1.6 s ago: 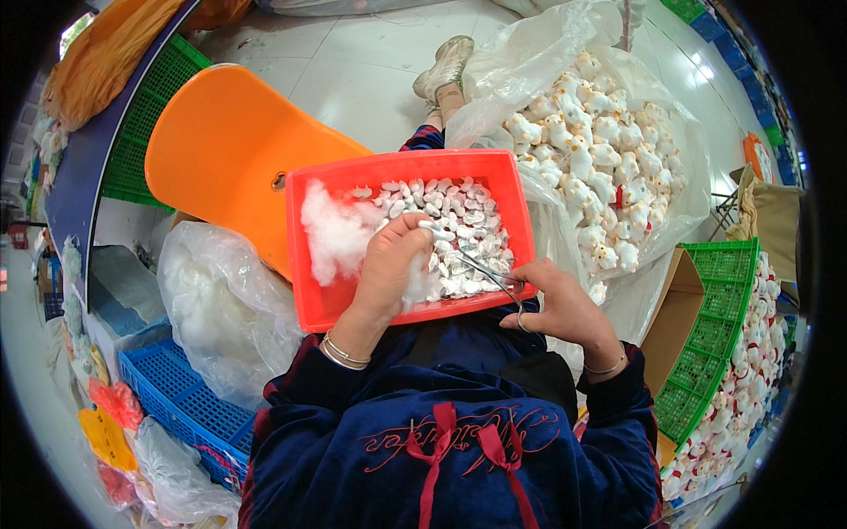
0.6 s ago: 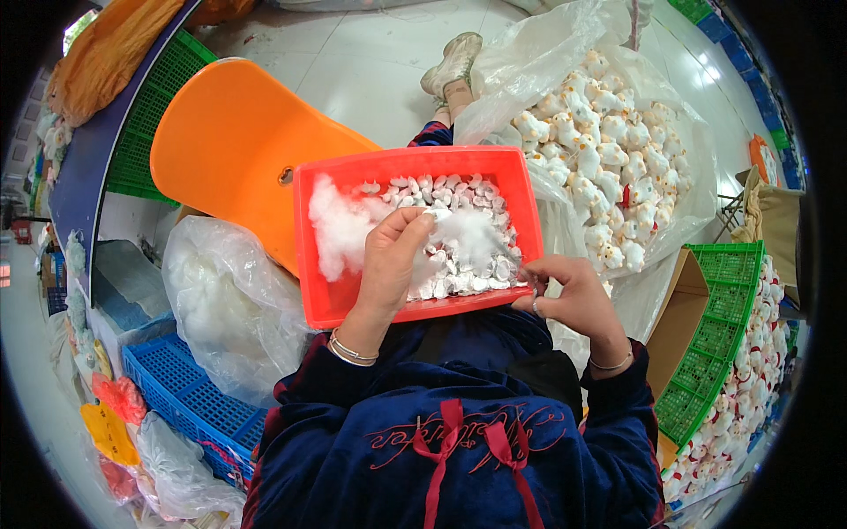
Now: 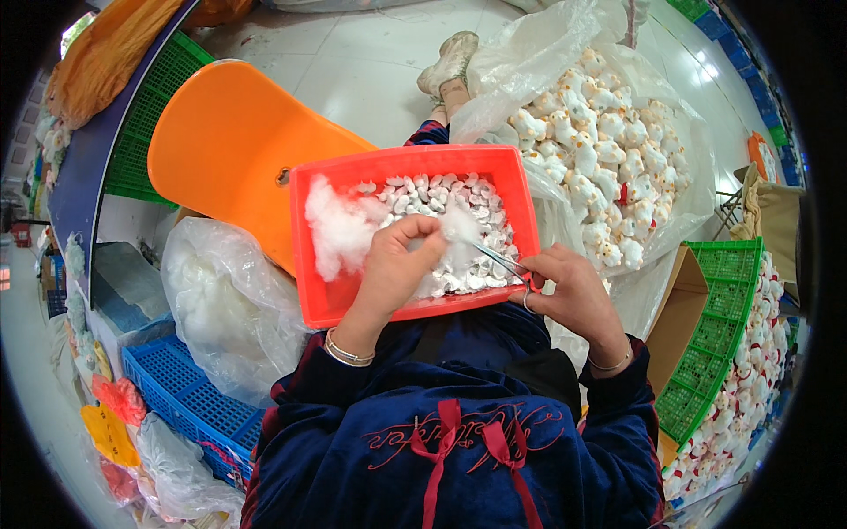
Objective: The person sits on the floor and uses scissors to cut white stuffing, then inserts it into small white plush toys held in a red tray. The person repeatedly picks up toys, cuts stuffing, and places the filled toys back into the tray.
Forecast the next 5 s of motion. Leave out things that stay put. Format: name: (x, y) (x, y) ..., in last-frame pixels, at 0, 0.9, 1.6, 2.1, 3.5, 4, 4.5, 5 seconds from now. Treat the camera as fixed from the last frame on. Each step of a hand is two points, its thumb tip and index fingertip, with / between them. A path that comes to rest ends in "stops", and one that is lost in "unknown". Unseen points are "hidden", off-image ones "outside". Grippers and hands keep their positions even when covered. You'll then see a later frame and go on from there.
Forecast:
small white fabric toy part: (439, 231) (442, 224) (445, 232) (446, 224) (455, 238) (467, 244) (451, 227) (453, 228)
tuft of white stuffing: (458, 227) (451, 252) (460, 243) (460, 239) (467, 254) (470, 265) (463, 241) (465, 240)
left hand: (438, 232)/(441, 237) (435, 225)/(440, 227) (448, 239)/(444, 237) (446, 234)/(450, 220) (457, 244)/(459, 242) (464, 252)/(468, 247) (448, 228)/(449, 227) (451, 234)/(454, 226)
right hand: (519, 298)/(523, 272) (520, 307)/(522, 267) (533, 293)/(530, 274) (528, 292)/(529, 271) (532, 298)/(527, 273) (529, 308)/(534, 281) (538, 292)/(539, 234) (547, 290)/(538, 260)

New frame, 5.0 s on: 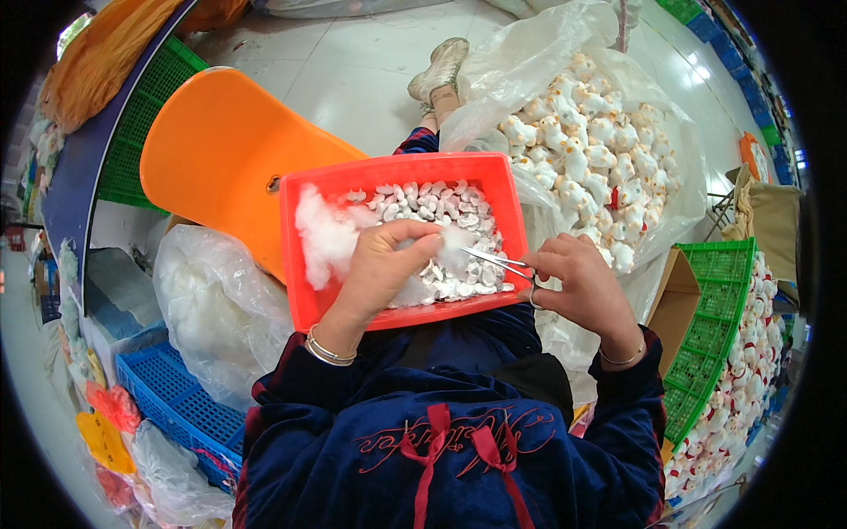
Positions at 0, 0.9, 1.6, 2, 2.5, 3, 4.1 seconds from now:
metal scissor-style forceps: (499, 261) (482, 256) (479, 246) (484, 258) (479, 246) (469, 242) (481, 260)
tuft of white stuffing: (453, 247) (446, 248) (441, 248) (424, 282) (419, 282) (417, 281) (416, 291)
left hand: (439, 242)/(442, 234) (432, 240)/(433, 237) (433, 236)/(434, 235) (437, 240)/(439, 238) (430, 227)/(434, 225) (419, 220)/(423, 221) (435, 247)/(440, 243)
right hand: (536, 296)/(527, 266) (526, 291)/(523, 245) (523, 282)/(519, 236) (519, 288)/(513, 257) (520, 281)/(519, 253) (510, 281)/(509, 237) (510, 294)/(503, 264)

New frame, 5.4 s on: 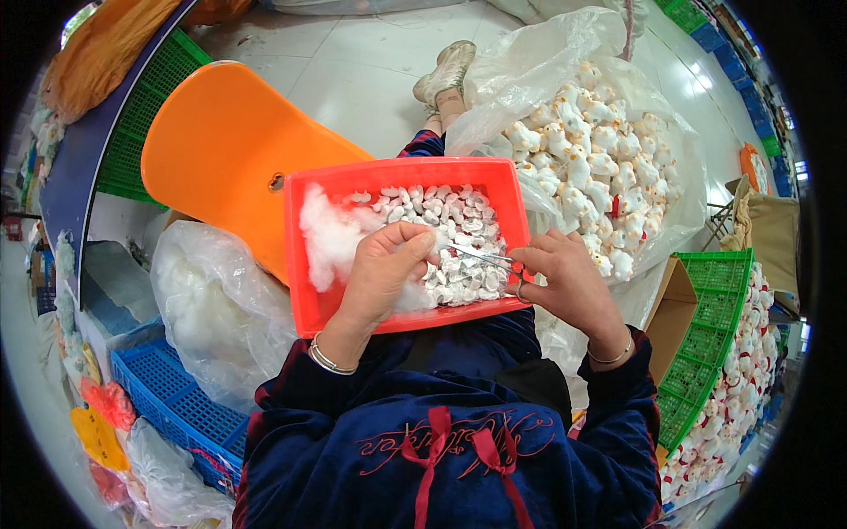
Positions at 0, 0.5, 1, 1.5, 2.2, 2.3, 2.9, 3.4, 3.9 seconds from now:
metal scissor-style forceps: (484, 258) (479, 255) (476, 265) (456, 276) (463, 241) (461, 243) (469, 247) (467, 244) (470, 255)
small white fabric toy part: (438, 238) (438, 243) (443, 242) (440, 211) (422, 211) (420, 209) (425, 222) (419, 222) (432, 231)
left hand: (429, 239)/(435, 239) (426, 239)/(433, 236) (437, 243)/(442, 237) (436, 231)/(433, 207) (425, 222)/(426, 217) (423, 222)/(424, 217) (427, 228)/(430, 220) (422, 232)/(428, 216) (428, 232)/(435, 227)
right hand: (518, 295)/(514, 261) (518, 296)/(511, 244) (499, 306)/(504, 282) (439, 312)/(449, 314) (477, 286)/(490, 251) (477, 289)/(488, 261) (491, 286)/(498, 255) (495, 291)/(497, 248) (495, 297)/(495, 268)

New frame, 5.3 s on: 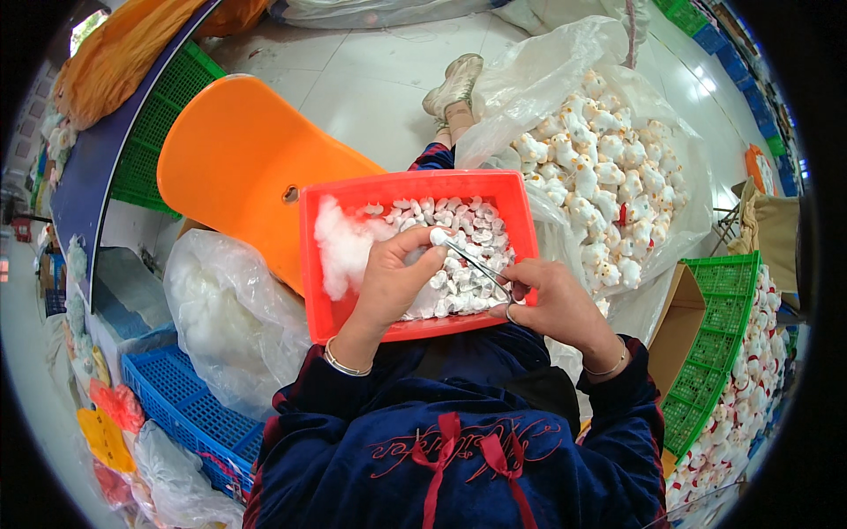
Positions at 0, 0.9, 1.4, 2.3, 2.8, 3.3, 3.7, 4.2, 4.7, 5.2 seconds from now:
metal scissor-style forceps: (482, 268) (522, 236) (516, 229) (500, 227) (464, 274) (464, 275) (464, 272) (464, 270) (462, 272) (464, 264)
small white fabric toy part: (438, 237) (473, 275) (468, 270) hidden hidden hidden hidden hidden hidden hidden
small white fabric toy part: hidden hidden hidden (436, 286) (418, 247) (427, 251) (423, 245) (425, 245) (431, 251) (434, 236)
left hand: (440, 254)/(451, 238) (461, 282)/(470, 256) (461, 278)/(459, 270) (433, 287)/(429, 281) (422, 254)/(424, 245) (419, 244)/(430, 245) (415, 240)/(426, 241) (415, 239)/(425, 238) (424, 245)/(426, 248) (431, 238)/(430, 237)
right hand: (500, 309)/(503, 285) (489, 284)/(497, 267) (475, 275)/(479, 263) (498, 269)/(501, 254) (495, 306)/(491, 282) (489, 310)/(488, 287) (490, 310)/(494, 289) (489, 307)/(490, 283) (486, 308)/(484, 285) (476, 316)/(484, 287)

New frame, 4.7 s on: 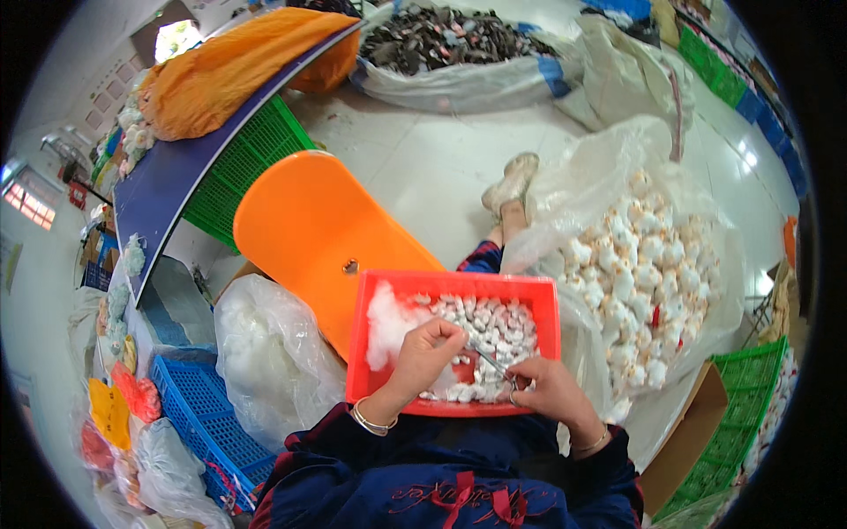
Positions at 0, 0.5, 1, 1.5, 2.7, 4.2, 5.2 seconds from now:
metal scissor-style forceps: (492, 362) (495, 356) (498, 358) (497, 372) (492, 337) (499, 313) (488, 306)
small white fabric toy part: (467, 341) (472, 328) (469, 325) (468, 356) hidden (468, 287) (471, 279)
left hand: (462, 335)/(463, 338) (469, 330)/(468, 329) (473, 329)/(472, 322) (466, 355)/(464, 358) (454, 315)/(452, 322) (465, 276)/(473, 281) (467, 271)/(470, 274)
right hand: (506, 397)/(509, 377) (496, 402)/(509, 378) (503, 391)/(515, 376) (514, 407)/(516, 389) (521, 375)/(525, 362) (517, 351)/(525, 333) (495, 360)/(508, 339)

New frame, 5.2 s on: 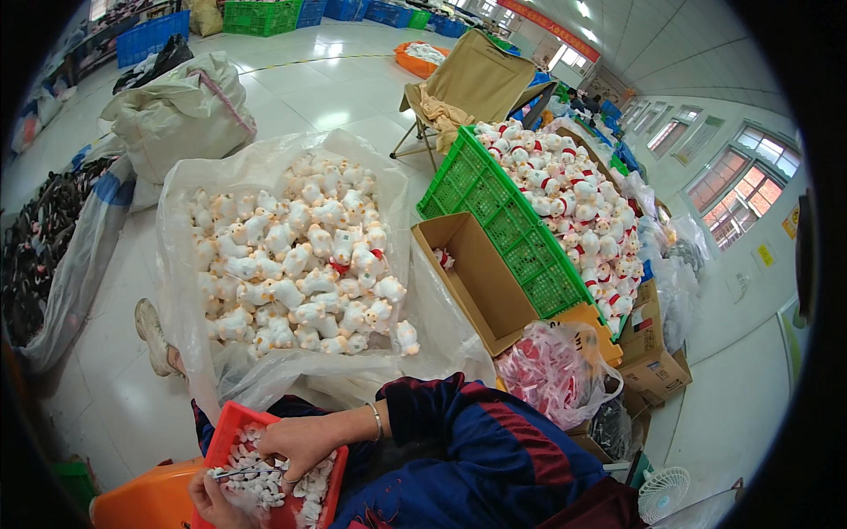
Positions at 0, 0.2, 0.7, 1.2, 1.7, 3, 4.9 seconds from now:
metal scissor-style forceps: (241, 472) (241, 475) (277, 483) (284, 489) (283, 489) (298, 487) (302, 493)
small white fabric toy part: (214, 473) (213, 476) (261, 489) (259, 501) (257, 502) (278, 498) hidden
left hand: (206, 475)/(210, 471) (208, 479)/(209, 473) (249, 485)/(249, 476) (256, 501)/(254, 505) (253, 504)/(252, 499) (271, 502)/(265, 496) (258, 511)/(255, 507)
right hand: (292, 487)/(278, 463) (290, 493)/(276, 468) (315, 489)/(302, 471) (325, 489)/(318, 471) (327, 492)/(323, 471) (332, 496)/(329, 478) (340, 492)/(342, 472)

